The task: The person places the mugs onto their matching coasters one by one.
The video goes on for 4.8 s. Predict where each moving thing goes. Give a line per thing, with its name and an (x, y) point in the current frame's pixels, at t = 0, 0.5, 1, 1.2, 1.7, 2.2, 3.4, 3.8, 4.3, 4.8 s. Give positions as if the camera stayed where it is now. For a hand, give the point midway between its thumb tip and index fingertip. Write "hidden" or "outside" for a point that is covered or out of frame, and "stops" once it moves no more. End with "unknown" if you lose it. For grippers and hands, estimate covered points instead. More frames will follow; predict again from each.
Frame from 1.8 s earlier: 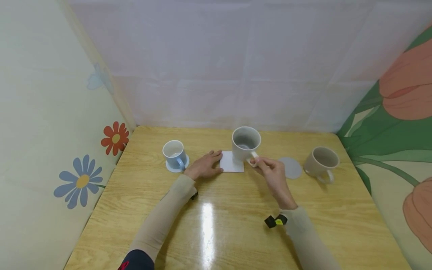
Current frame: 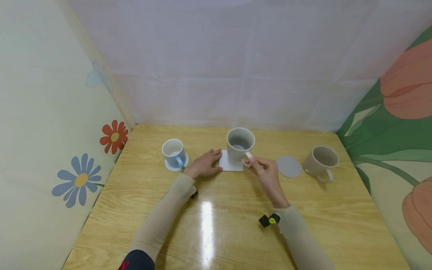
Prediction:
wide off-white mug: (240, 145) (238, 145) (236, 147) (235, 147) (235, 148) (235, 149) (235, 149) stops
right hand: (253, 160) (250, 160) (249, 161) (248, 162) (247, 163) (247, 164) (245, 166) (245, 166) (247, 166) (249, 166)

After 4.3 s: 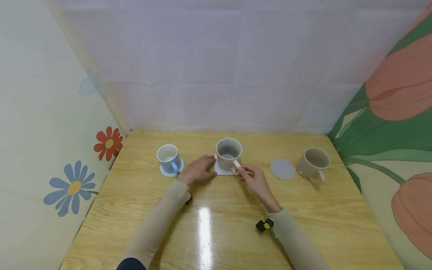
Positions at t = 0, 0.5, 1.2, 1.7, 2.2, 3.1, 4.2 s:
left hand: (220, 167) (219, 164) (217, 159) (219, 151) (227, 147) (241, 146) (261, 150)
right hand: (242, 169) (244, 168) (251, 165) (264, 161) (276, 159) (300, 153) (322, 153)

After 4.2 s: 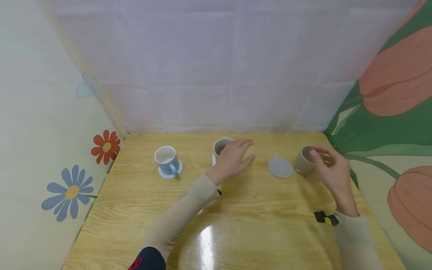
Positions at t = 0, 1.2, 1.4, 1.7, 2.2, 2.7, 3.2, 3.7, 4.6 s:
left hand: (259, 149) (273, 157) (273, 158) (275, 159) (280, 161) (282, 163) (281, 165) (280, 167) (278, 168)
right hand: (318, 150) (333, 161) (333, 164) (331, 167) (324, 172) stops

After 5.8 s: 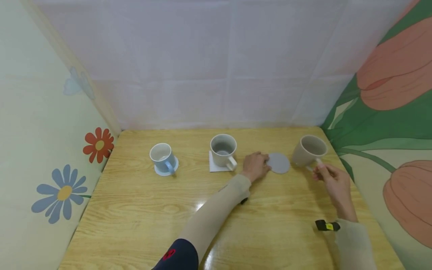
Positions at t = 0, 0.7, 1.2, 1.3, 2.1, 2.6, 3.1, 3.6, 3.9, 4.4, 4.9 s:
tall taupe mug: (309, 151) (307, 150) (304, 150) (304, 150) (298, 149) (296, 150) (293, 150) (291, 150) stops
right hand: (321, 167) (319, 167) (316, 167) (316, 166) (311, 166) (308, 166) (306, 166) (303, 166) (303, 166) stops

